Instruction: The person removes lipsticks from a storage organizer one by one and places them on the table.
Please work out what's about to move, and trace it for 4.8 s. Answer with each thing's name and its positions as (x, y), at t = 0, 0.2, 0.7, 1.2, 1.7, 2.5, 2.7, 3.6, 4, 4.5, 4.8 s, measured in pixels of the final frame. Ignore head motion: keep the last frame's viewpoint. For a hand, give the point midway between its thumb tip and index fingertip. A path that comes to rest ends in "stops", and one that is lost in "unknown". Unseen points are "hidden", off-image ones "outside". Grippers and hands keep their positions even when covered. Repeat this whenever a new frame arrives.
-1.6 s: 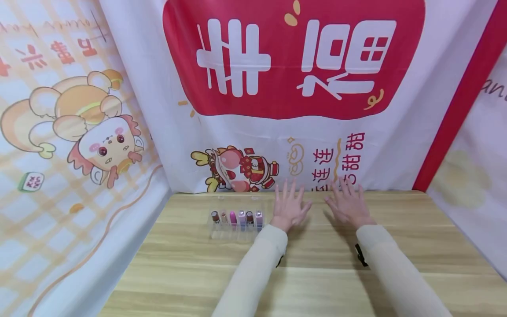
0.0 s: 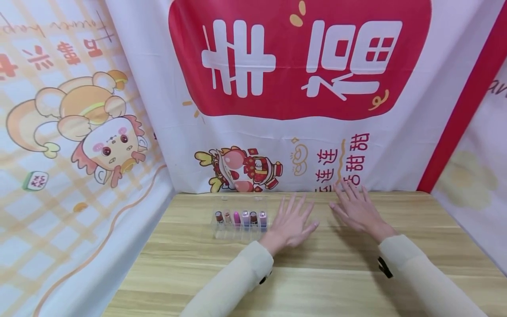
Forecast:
left hand: (311, 212) (310, 214) (307, 221) (304, 228) (299, 234) (295, 243) (295, 244) (278, 245) (267, 243) (253, 237) (241, 233)
right hand: (328, 193) (327, 194) (323, 198) (320, 200) (316, 201) unknown

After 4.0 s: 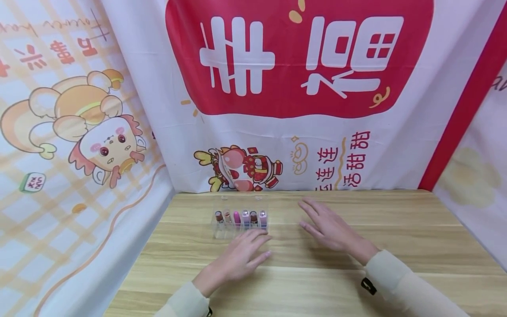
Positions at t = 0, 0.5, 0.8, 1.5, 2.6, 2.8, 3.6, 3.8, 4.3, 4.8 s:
left hand: (268, 243) (254, 237) (242, 233) (224, 221) (220, 216) (220, 215) unknown
right hand: (295, 212) (290, 213) (288, 213) (278, 210) (266, 207) (266, 208) (263, 209) (262, 209) (259, 211) (257, 212)

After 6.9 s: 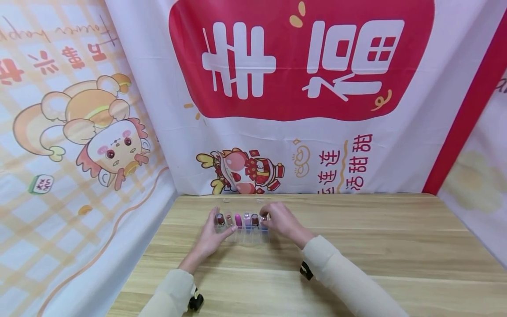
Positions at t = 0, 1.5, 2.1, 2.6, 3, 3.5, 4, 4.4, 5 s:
pink and blue gradient lipstick: (265, 224) (263, 222) (263, 219) (263, 216) (264, 215) (264, 213) (266, 212) (270, 211) (273, 213)
right hand: (257, 220) (255, 215) (255, 210) (257, 207) (257, 206) (257, 204) (258, 202) (263, 201) (267, 202)

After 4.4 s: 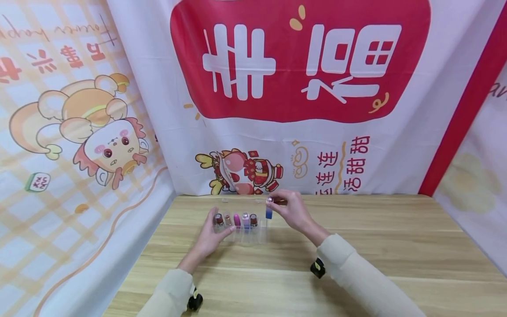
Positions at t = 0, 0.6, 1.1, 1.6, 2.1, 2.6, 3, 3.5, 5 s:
pink and blue gradient lipstick: (269, 211) (273, 213) (274, 214) (275, 216) (275, 219) (275, 223) stops
right hand: (263, 201) (266, 202) (268, 204) (268, 206) (268, 210) (268, 215) (268, 216) stops

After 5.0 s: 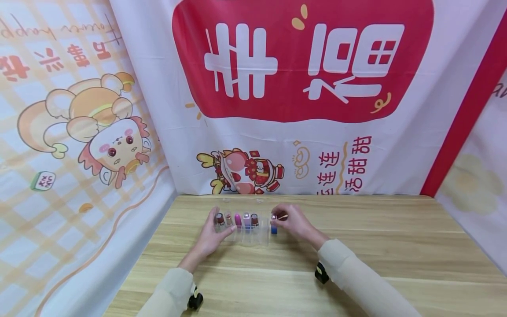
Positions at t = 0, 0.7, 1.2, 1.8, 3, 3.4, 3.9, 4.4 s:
right hand: (266, 219) (268, 216) (269, 215) (268, 215) (260, 214) (257, 213) (254, 212) (251, 213)

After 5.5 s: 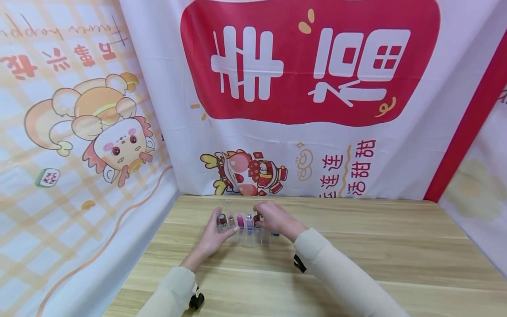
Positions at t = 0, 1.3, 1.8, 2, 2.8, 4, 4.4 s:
dark red patterned lipstick: (257, 222) (255, 219) (256, 219) (257, 218) (258, 214) (263, 211) (265, 210)
right hand: (251, 218) (248, 214) (249, 214) (250, 214) (252, 210) (257, 206) (259, 205)

